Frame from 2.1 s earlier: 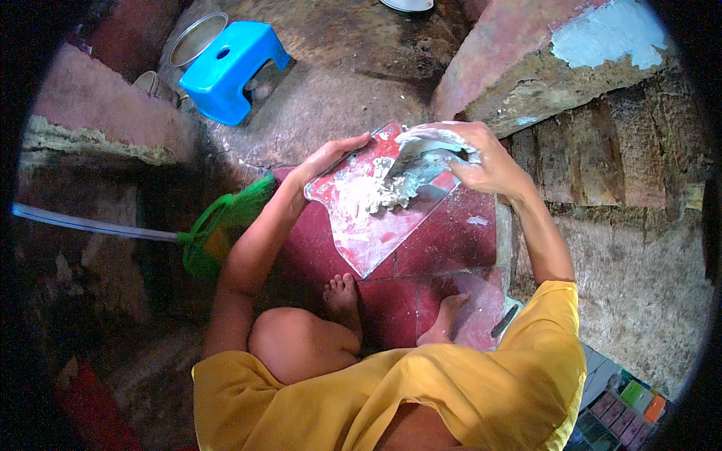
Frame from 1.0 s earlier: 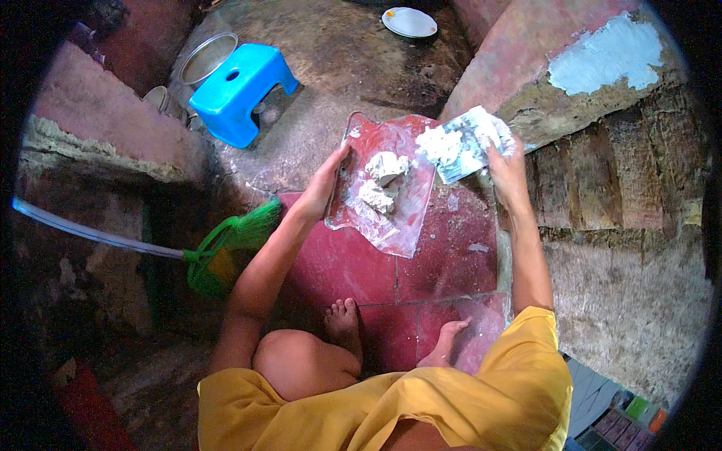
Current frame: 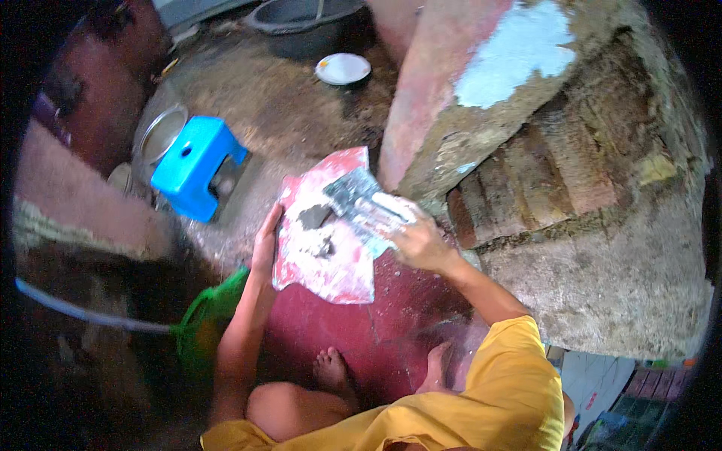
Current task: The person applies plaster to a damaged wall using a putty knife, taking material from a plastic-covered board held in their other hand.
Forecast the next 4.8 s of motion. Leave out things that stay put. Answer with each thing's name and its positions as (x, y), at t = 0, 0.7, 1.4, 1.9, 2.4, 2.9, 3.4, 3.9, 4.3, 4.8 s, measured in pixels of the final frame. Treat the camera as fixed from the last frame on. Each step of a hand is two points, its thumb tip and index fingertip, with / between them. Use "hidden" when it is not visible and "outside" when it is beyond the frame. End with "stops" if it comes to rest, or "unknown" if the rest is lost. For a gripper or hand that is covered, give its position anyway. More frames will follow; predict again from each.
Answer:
red plastic-covered board with plaster: (325, 229) (313, 225) (319, 242) (323, 237) (321, 240) (311, 232) (303, 235) (303, 236) (316, 242) (324, 231)
flat plaster-smeared putty scraper: (363, 207) (422, 216) (385, 219) (377, 240) (368, 249) (470, 185) (540, 131) (518, 122) (537, 156) (389, 227)
left hand: (277, 203)/(299, 199) (264, 199)/(282, 194) (280, 207)/(297, 208) (285, 206)/(307, 206) (282, 209)/(301, 210) (266, 212)/(279, 208) (263, 215)/(279, 213) (260, 217)/(275, 212) (274, 216)/(285, 213) (272, 200)/(297, 193)
right hand: (392, 235)/(368, 222) (433, 227)/(429, 208) (401, 211)/(398, 193) (389, 250)/(369, 227) (382, 257)/(357, 246) (486, 207)/(494, 192) (520, 156)/(532, 137) (502, 151)/(505, 127) (512, 185)/(521, 170) (411, 257)/(388, 247)

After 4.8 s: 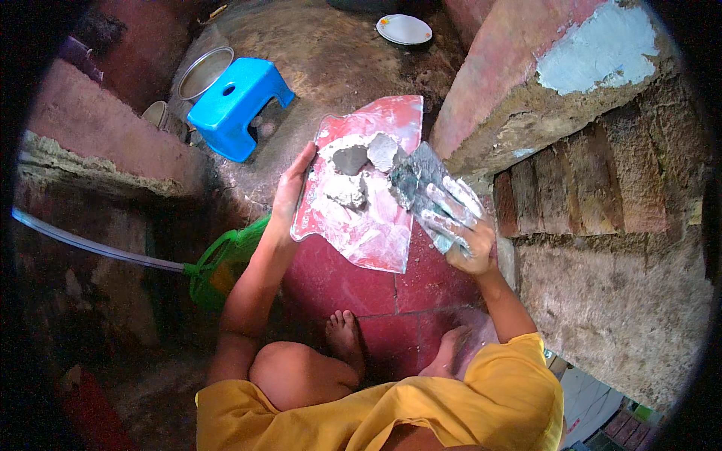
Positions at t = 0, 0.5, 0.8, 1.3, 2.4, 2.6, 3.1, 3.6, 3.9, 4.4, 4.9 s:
red plastic-covered board with plaster: (361, 186) (353, 173) (324, 156) (320, 165) stops
flat plaster-smeared putty scraper: (433, 194) (450, 215) (446, 209) (607, 120) (608, 115) (587, 119) (591, 112) (587, 109) (602, 123) (587, 125) (570, 118)
left hand: (308, 145)/(338, 141) (295, 148)/(317, 144) (272, 141)/(295, 130) (269, 146)/(289, 136) (275, 148)/(296, 140) (277, 147)/(297, 138) (279, 145)/(300, 136) unknown
right hand: (451, 232)/(430, 216) (452, 246)/(441, 234) (458, 244)/(452, 227) (579, 139)/(590, 118) (579, 138)/(588, 112) (558, 138)/(567, 118) (567, 147)/(578, 113) (563, 139)/(573, 113) (567, 150)/(580, 123) (558, 150)/(565, 124) (549, 141)/(554, 120)

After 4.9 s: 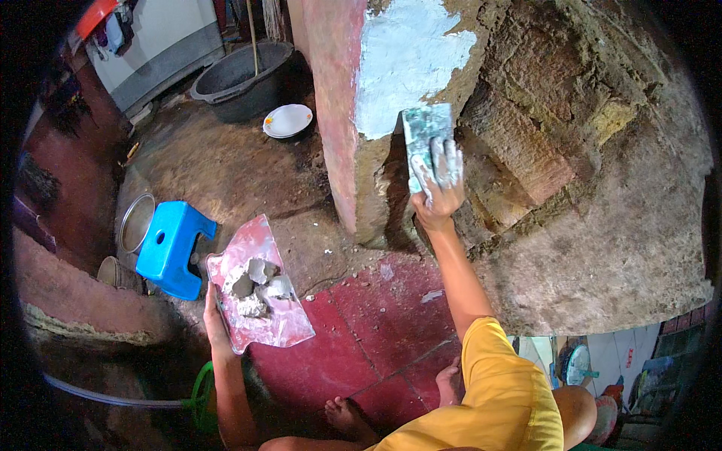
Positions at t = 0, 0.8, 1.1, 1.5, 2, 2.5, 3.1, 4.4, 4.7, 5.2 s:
red plastic-covered board with plaster: (257, 289) (260, 286) (260, 286) (258, 286) (259, 286) (259, 286) (260, 285) (284, 325) (283, 311) (283, 295)
flat plaster-smeared putty scraper: (430, 144) (437, 129) (445, 108) (449, 113) (448, 103) (439, 108) (425, 138) (342, 239) (336, 270) (328, 282)
left hand: (211, 284)/(228, 271) (213, 283)/(228, 270) (214, 283)/(229, 270) (213, 282)/(228, 270) (211, 283)/(226, 270) (212, 280)/(227, 269) (214, 280)/(228, 268) (246, 284)/(262, 286) (243, 283)/(261, 283) (243, 281)/(264, 278)
right hand: (420, 178)/(415, 156) (417, 170)/(424, 137) (430, 153)/(424, 126) (422, 164)/(429, 129) (433, 147)/(426, 120) (424, 151)/(418, 126) (418, 176)/(409, 152) (357, 231)/(353, 213) (344, 262)/(340, 247) (339, 275)/(334, 254)

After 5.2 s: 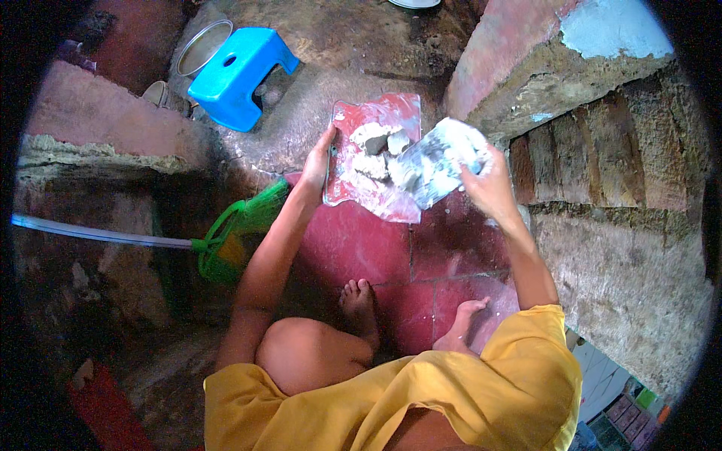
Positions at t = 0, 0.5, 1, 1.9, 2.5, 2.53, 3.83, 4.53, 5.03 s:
red plastic-covered board with plaster: (375, 156) (376, 181) (371, 191) (381, 128) (422, 113) (424, 114) (390, 124) (405, 127) (407, 129)
flat plaster-smeared putty scraper: (440, 161) (454, 147) (433, 156) (497, 82) (586, 126) (589, 133) (597, 88) (588, 83) (595, 125)
left hand: (335, 124)/(357, 129) (350, 129)/(368, 135) (347, 136)/(364, 142) (329, 69)/(355, 76) (364, 80)/(390, 81) (365, 80)/(388, 80) (327, 92)/(347, 90) (346, 91)/(363, 90) (350, 92)/(363, 92)
right hand: (458, 159)/(460, 135) (466, 153)/(457, 123) (447, 159)/(430, 130) (533, 107)/(522, 80) (588, 163)/(588, 147) (590, 169)/(591, 153) (573, 90)/(603, 84) (555, 92)/(586, 82) (575, 133)/(592, 125)

